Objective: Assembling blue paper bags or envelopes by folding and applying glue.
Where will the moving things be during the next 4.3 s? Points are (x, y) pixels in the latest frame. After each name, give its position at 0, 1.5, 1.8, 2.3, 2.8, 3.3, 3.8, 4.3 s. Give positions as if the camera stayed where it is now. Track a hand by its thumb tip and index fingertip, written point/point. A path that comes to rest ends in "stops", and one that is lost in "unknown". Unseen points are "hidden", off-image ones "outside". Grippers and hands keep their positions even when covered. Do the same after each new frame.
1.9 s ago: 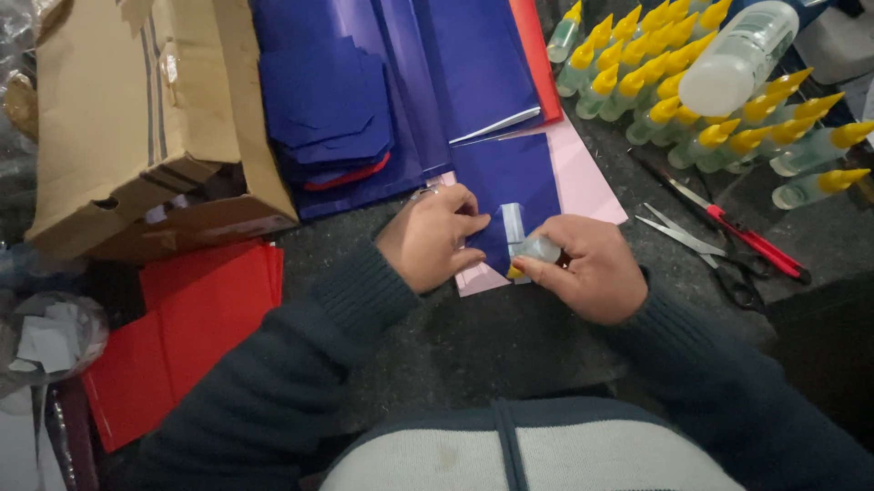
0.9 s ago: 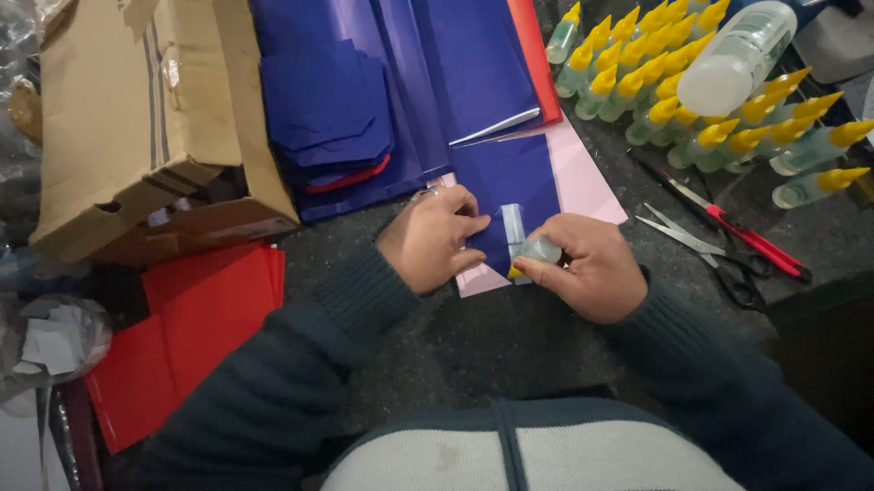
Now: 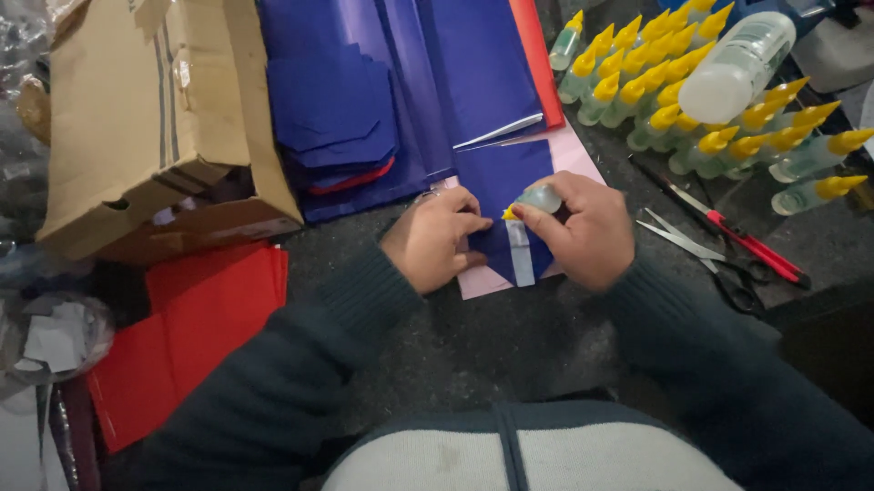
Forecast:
small glue bottle with yellow nozzle: (535, 200) (538, 192) (540, 192) (542, 191) (540, 191) (552, 191) stops
right hand: (521, 211)/(530, 199) (523, 198)/(535, 191) (523, 199)/(537, 194) (526, 199)/(541, 196) (523, 198)/(536, 192) (535, 197)/(549, 197) (536, 199)/(550, 201) (542, 196)/(554, 198)

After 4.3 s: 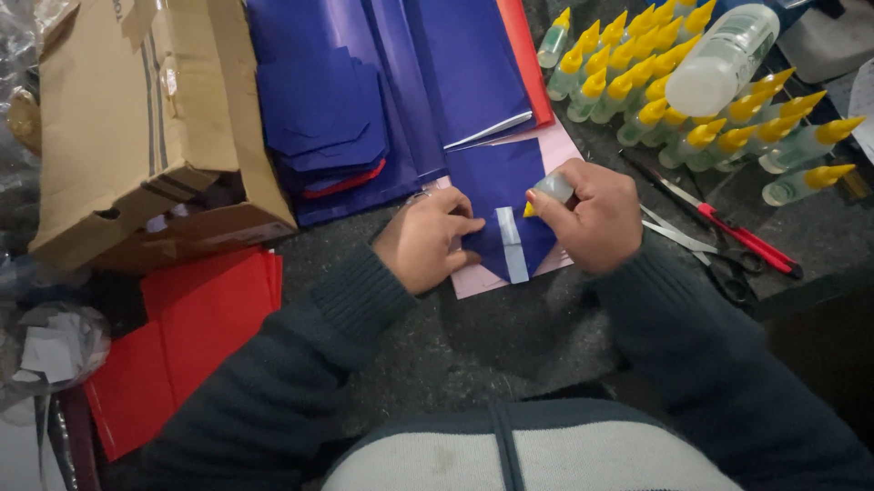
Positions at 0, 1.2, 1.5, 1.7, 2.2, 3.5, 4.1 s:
small glue bottle with yellow nozzle: (549, 191) (545, 192) (536, 189) (526, 192) (531, 191) (522, 204) (646, 188)
left hand: (474, 260)/(475, 224) (474, 264)/(477, 225) (474, 263)/(478, 228) (474, 261)/(476, 225) (474, 261)/(476, 227) (472, 262)/(472, 235) (476, 267)/(470, 243)
right hand: (533, 196)/(546, 198) (531, 197)/(541, 196) (520, 195)/(530, 192) (510, 197)/(523, 191) (515, 198)/(526, 196) (507, 211)/(520, 205) (637, 197)/(669, 186)

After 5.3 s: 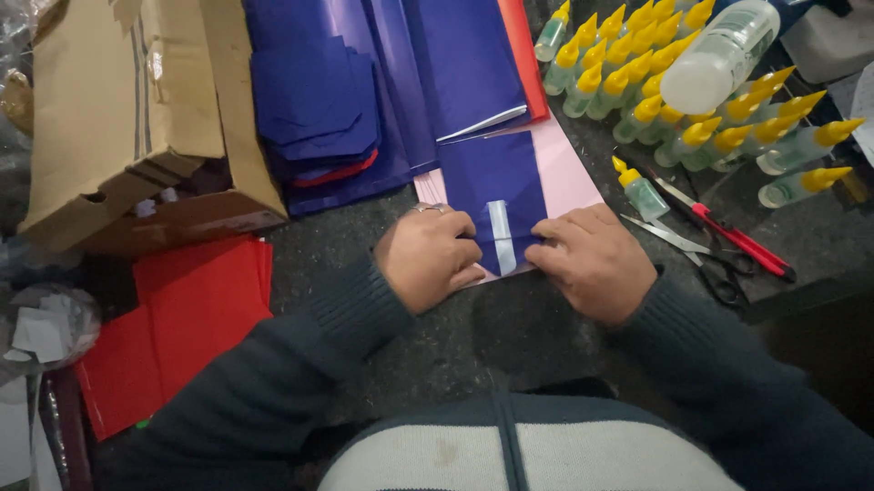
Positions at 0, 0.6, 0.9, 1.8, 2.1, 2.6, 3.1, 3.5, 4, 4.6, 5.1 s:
left hand: (479, 278)/(472, 261) (483, 259)/(473, 253) (485, 257)/(467, 257) (484, 258)/(491, 249) (482, 265)/(486, 255) (477, 277)/(471, 270) (474, 246)/(469, 227) (472, 236)/(472, 230) (472, 238)/(477, 236) (472, 244)/(497, 238) (470, 255)/(498, 242)
right hand: (548, 270)/(533, 256) (528, 251)/(542, 247) (526, 253)/(543, 248) (524, 252)/(519, 239) (548, 274)/(521, 252) (565, 232)/(558, 214) (528, 239)/(535, 225) (533, 236)/(529, 224) (541, 249)/(528, 232) stops

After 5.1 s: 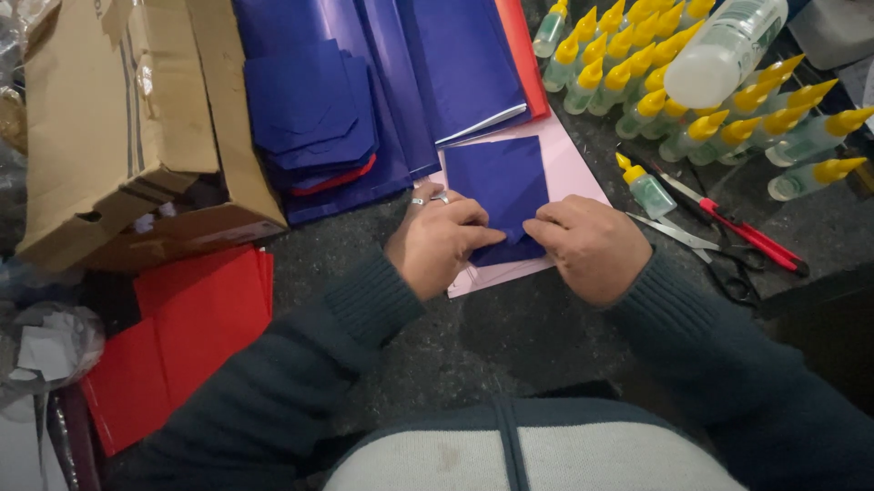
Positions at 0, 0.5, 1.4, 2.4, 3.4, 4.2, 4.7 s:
left hand: (472, 253)/(500, 240) (468, 245)/(495, 242) (470, 254)/(499, 242) (470, 250)/(491, 223) (474, 275)/(481, 264) (441, 212)/(453, 212) (454, 221)/(473, 199)
right hand: (547, 249)/(529, 226) (547, 250)/(512, 229) (553, 254)/(524, 229) (547, 256)/(519, 229) (550, 248)/(529, 229) (511, 297)/(498, 231) (549, 255)/(532, 197)

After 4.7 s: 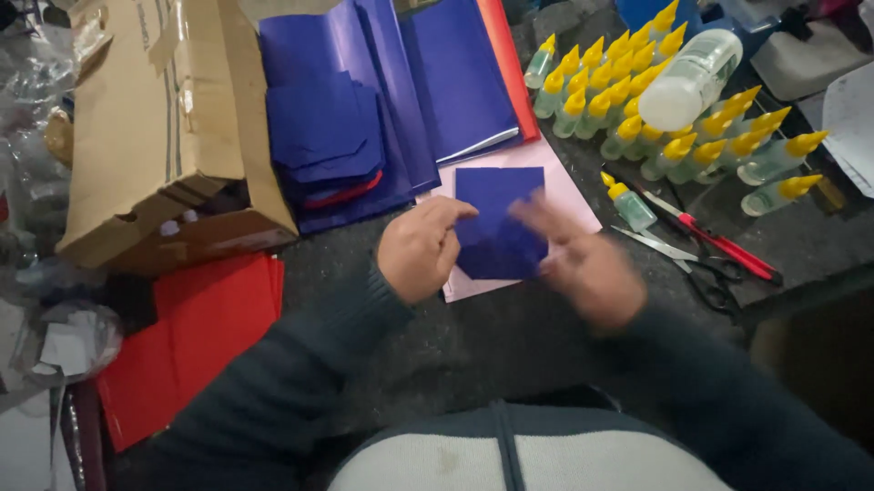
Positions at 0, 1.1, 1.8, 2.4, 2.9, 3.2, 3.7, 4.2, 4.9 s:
small blue paper bag: (500, 222) (427, 144) (323, 110) (326, 105) (319, 100) stops
stack of folded blue paper sheets: (459, 79) (459, 79) (459, 79) (459, 79) (459, 79) (459, 79) (459, 79) (459, 79) (443, 55)
left hand: (452, 233)/(470, 213) (438, 200)/(440, 182) (389, 181)/(344, 122) (389, 173)/(344, 113) (334, 157)/(316, 103) (313, 168)/(298, 122) (402, 178)/(454, 165) (436, 196)/(449, 199) (410, 180)/(392, 133)
right hand: (541, 263)/(525, 212) (580, 210)/(566, 190) (568, 214)/(553, 204) (570, 217)/(555, 205) (565, 222)/(553, 202) (551, 229)/(541, 206) (425, 294)/(426, 170) (487, 199)/(495, 116) (468, 80)/(504, 64)

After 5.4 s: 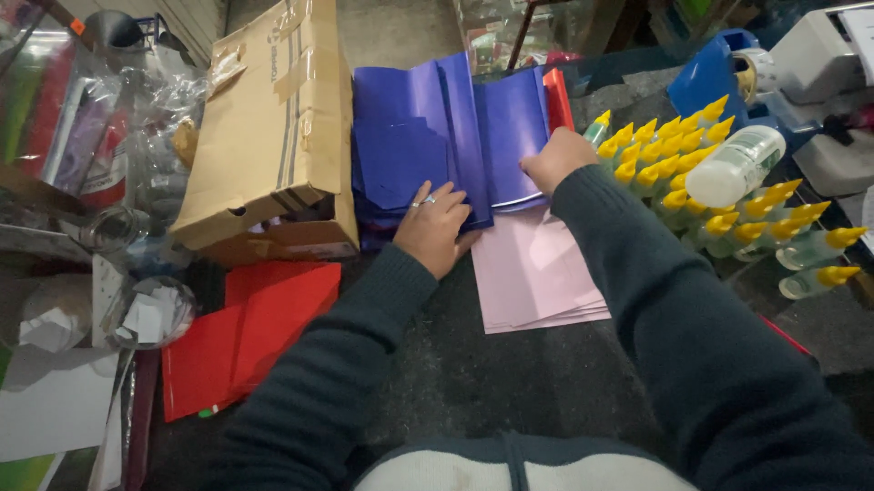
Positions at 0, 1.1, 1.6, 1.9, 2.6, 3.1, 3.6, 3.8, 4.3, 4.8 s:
stack of folded blue paper sheets: (513, 138) (526, 189) (532, 188) (533, 189) (545, 155) stops
folded blue paper sheet: hidden hidden hidden (532, 192) (542, 255) (552, 253) stops
left hand: (475, 236)/(464, 210) (461, 243)/(450, 238) (488, 273)/(488, 234) (487, 268)/(483, 243) (495, 333)/(495, 320) (493, 318)/(490, 312) (501, 289)/(491, 276) (500, 285)/(486, 265) (553, 357)/(573, 308) (567, 396)/(575, 309)
right hand: (524, 161)/(553, 156) (595, 222)/(611, 192) (598, 252)/(597, 229) (602, 267)/(590, 236) (620, 329)/(599, 304) (620, 329)/(618, 316) (612, 309)/(622, 301) (611, 306)/(625, 293) (608, 305)/(624, 293) (613, 307)/(617, 300)

